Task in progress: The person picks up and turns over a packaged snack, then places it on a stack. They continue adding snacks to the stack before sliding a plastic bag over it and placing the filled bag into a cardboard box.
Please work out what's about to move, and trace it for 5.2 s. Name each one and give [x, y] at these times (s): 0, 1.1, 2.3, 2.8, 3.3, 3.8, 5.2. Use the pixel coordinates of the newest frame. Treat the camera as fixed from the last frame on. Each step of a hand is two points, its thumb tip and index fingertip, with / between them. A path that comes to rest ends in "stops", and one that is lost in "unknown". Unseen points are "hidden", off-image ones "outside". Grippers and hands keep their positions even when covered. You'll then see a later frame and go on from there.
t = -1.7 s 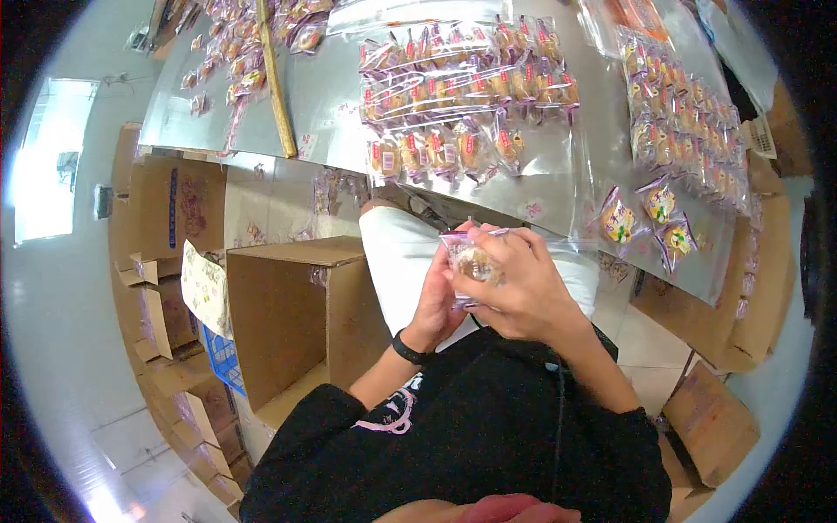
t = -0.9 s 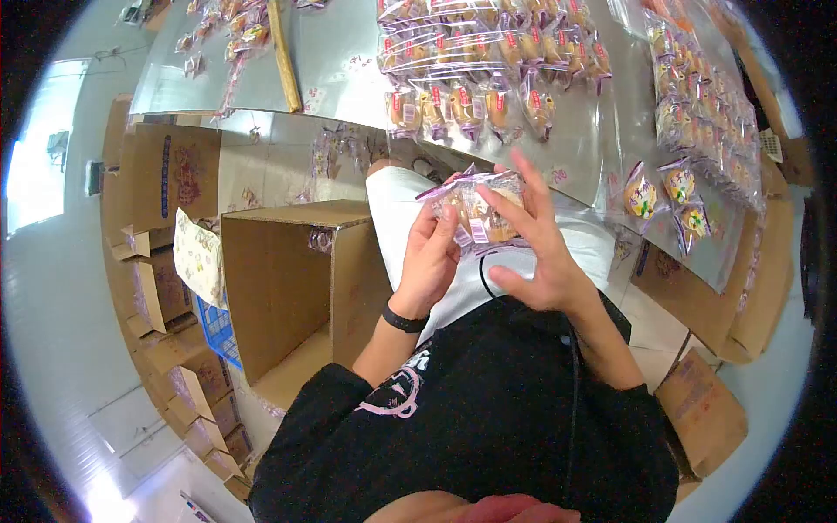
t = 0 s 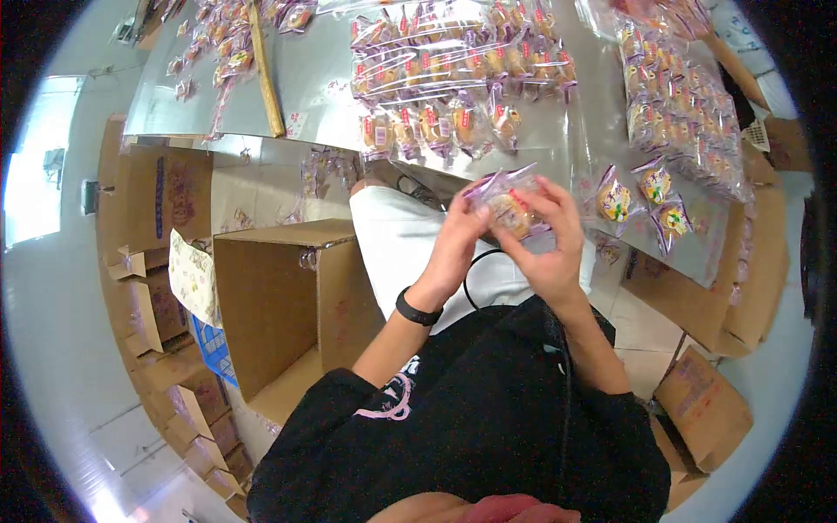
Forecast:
purple wrapped pastry: [494, 199] [531, 155] [547, 145] [540, 147] [540, 135] [538, 128] [555, 131]
purple wrapped pastry: [514, 213] [546, 169] [566, 167] [556, 161] [561, 153] [561, 148] [578, 139]
left hand: [481, 202]/[484, 180] [505, 166]/[513, 112] [490, 134]/[511, 114] [496, 154]/[518, 128] [525, 175]/[522, 118] [526, 160]/[525, 115] [560, 163]/[555, 129]
right hand: [497, 235]/[514, 193] [529, 176]/[545, 143] [544, 167]/[572, 146] [529, 169]/[548, 131] [554, 176]/[564, 140] [558, 172]/[566, 155] [580, 129]/[574, 107]

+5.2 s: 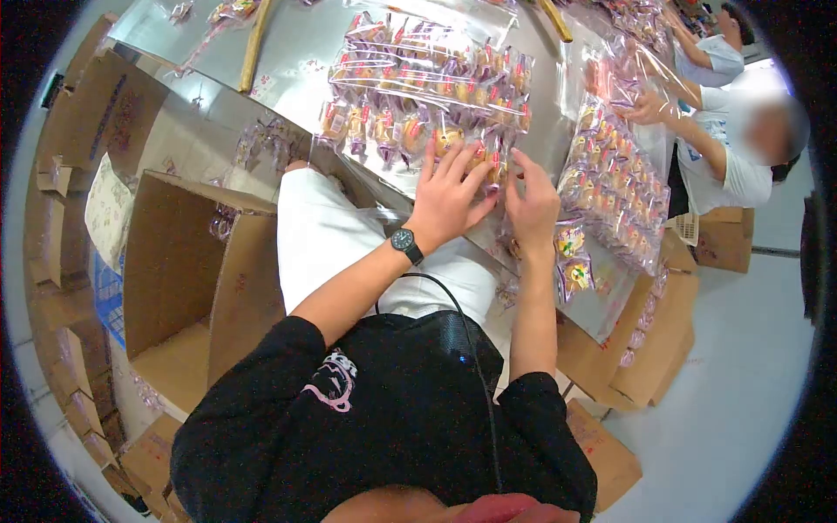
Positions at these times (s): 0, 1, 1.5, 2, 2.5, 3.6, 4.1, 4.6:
purple wrapped pastry: [493, 167] hidden hidden [491, 146] stops
purple wrapped pastry: [510, 180] [509, 168] [511, 156] stops
left hand: [488, 196]/[493, 167] [493, 203]/[506, 162] [499, 181]/[497, 146] [464, 176]/[468, 138] [463, 167]/[467, 156] [428, 150]/[427, 130] [421, 161]/[412, 144] [420, 154]/[423, 139]
right hand: [515, 173]/[517, 153] [531, 177]/[537, 168] [527, 169]/[530, 156] [477, 224]/[480, 195] [482, 171]/[491, 142] [461, 158]/[472, 140] [455, 161]/[469, 143] [458, 160]/[469, 148]

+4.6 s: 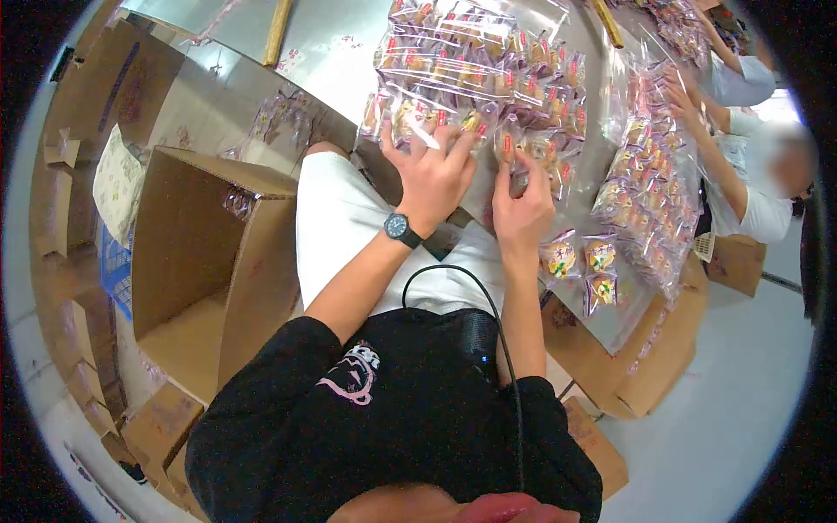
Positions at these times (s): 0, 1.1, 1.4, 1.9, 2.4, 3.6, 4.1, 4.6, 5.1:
left hand: [467, 154]/[472, 139] [430, 159]/[420, 137] [418, 143]/[417, 112] [391, 155]/[363, 136] [404, 144]/[389, 128] [500, 175]/[505, 142] [495, 163]/[500, 144] [493, 159]/[486, 131] [489, 176]/[497, 157]
right hand: [507, 166]/[519, 155] [478, 162]/[509, 130] [440, 154]/[458, 116] [437, 146]/[449, 117] [481, 155]/[490, 131] [522, 174]/[537, 150] [514, 173]/[533, 144] [535, 181]/[552, 171] [523, 204]/[544, 188]

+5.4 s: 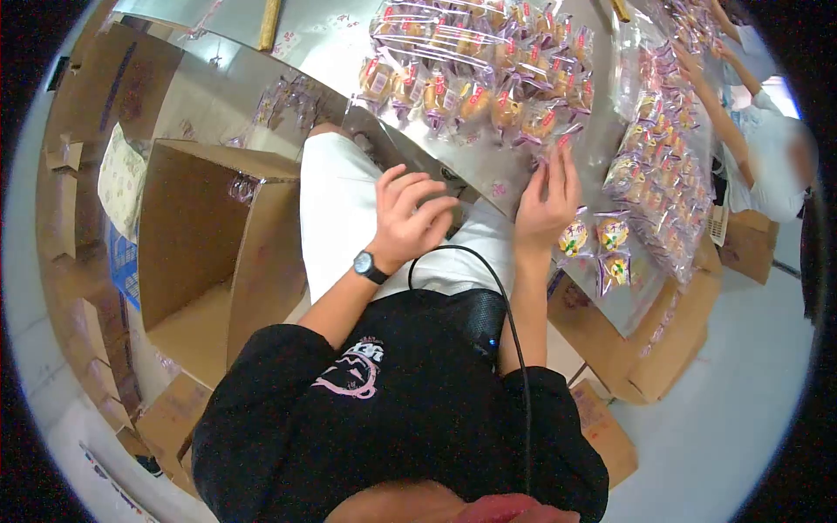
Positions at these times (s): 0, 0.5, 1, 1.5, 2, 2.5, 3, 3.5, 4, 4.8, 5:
left hand: [441, 208]/[451, 203] [329, 183]/[307, 158] [357, 144]/[329, 123] [353, 134]/[329, 126] [355, 135]/[329, 123] [356, 134]/[330, 123] [356, 132]/[330, 124] [351, 132]/[328, 122] [434, 224]/[445, 204] [479, 159]/[478, 119] [477, 154]/[475, 112]
right hand: [541, 165]/[553, 148] [551, 169]/[555, 184] [472, 176]/[473, 170] [452, 151]/[458, 144] [456, 149]/[461, 148] [457, 147]/[461, 144] [460, 150]/[468, 125] [490, 140]/[504, 112] [498, 149]/[532, 115] [501, 140]/[528, 116] [500, 139]/[530, 117]

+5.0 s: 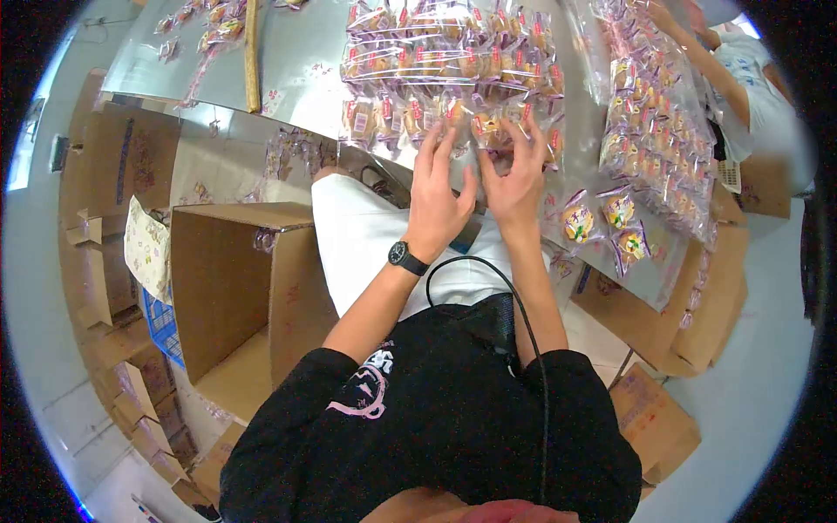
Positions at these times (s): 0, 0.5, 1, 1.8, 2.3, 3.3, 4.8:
purple wrapped pastry: [519, 120] [518, 117] [520, 119] [520, 121] [502, 121] stops
left hand: [465, 168]/[452, 129] [465, 158]/[457, 136] [454, 139]/[458, 125] [477, 149]/[469, 125] [475, 139]/[470, 112] [364, 219]/[331, 194] [356, 157]/[346, 157]
right hand: [484, 148]/[505, 120] [487, 149]/[501, 119] [483, 148]/[502, 120] [502, 144]/[510, 124] [484, 163]/[487, 161] [434, 162]/[439, 150] outside

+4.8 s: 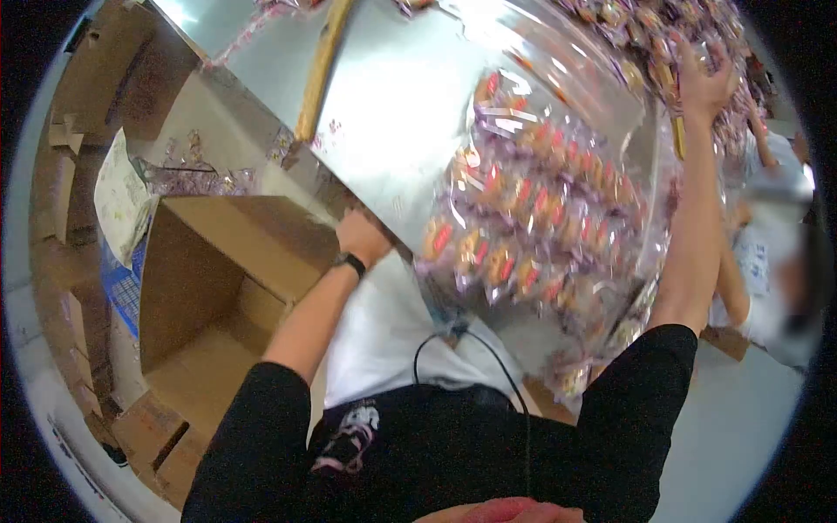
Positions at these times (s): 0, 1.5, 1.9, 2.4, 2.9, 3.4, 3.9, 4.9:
purple wrapped taro cake: hidden [454, 459] [479, 419] [490, 422] [473, 404] [457, 413] [430, 388] [477, 403]
purple wrapped taro cake: hidden [522, 470] [534, 398] [558, 394] [505, 410] [488, 421] [475, 380] [497, 398]
purple wrapped taro cake: hidden [522, 494] [535, 439] [546, 440] [503, 437] [516, 429] [529, 420] [517, 390]
left hand: [394, 224]/[380, 214] [445, 476]/[437, 434] [466, 441]/[456, 381] [486, 447]/[472, 388] [452, 430]/[469, 409] [465, 441]/[493, 388] [448, 405]/[433, 361] [464, 410]/[496, 419]
right hand: [680, 38]/[709, 43] [534, 504]/[550, 473] [550, 453]/[567, 394] [548, 465]/[577, 373] [486, 433]/[488, 444] [482, 413]/[512, 417] [499, 420]/[564, 403] [498, 407]/[525, 360]

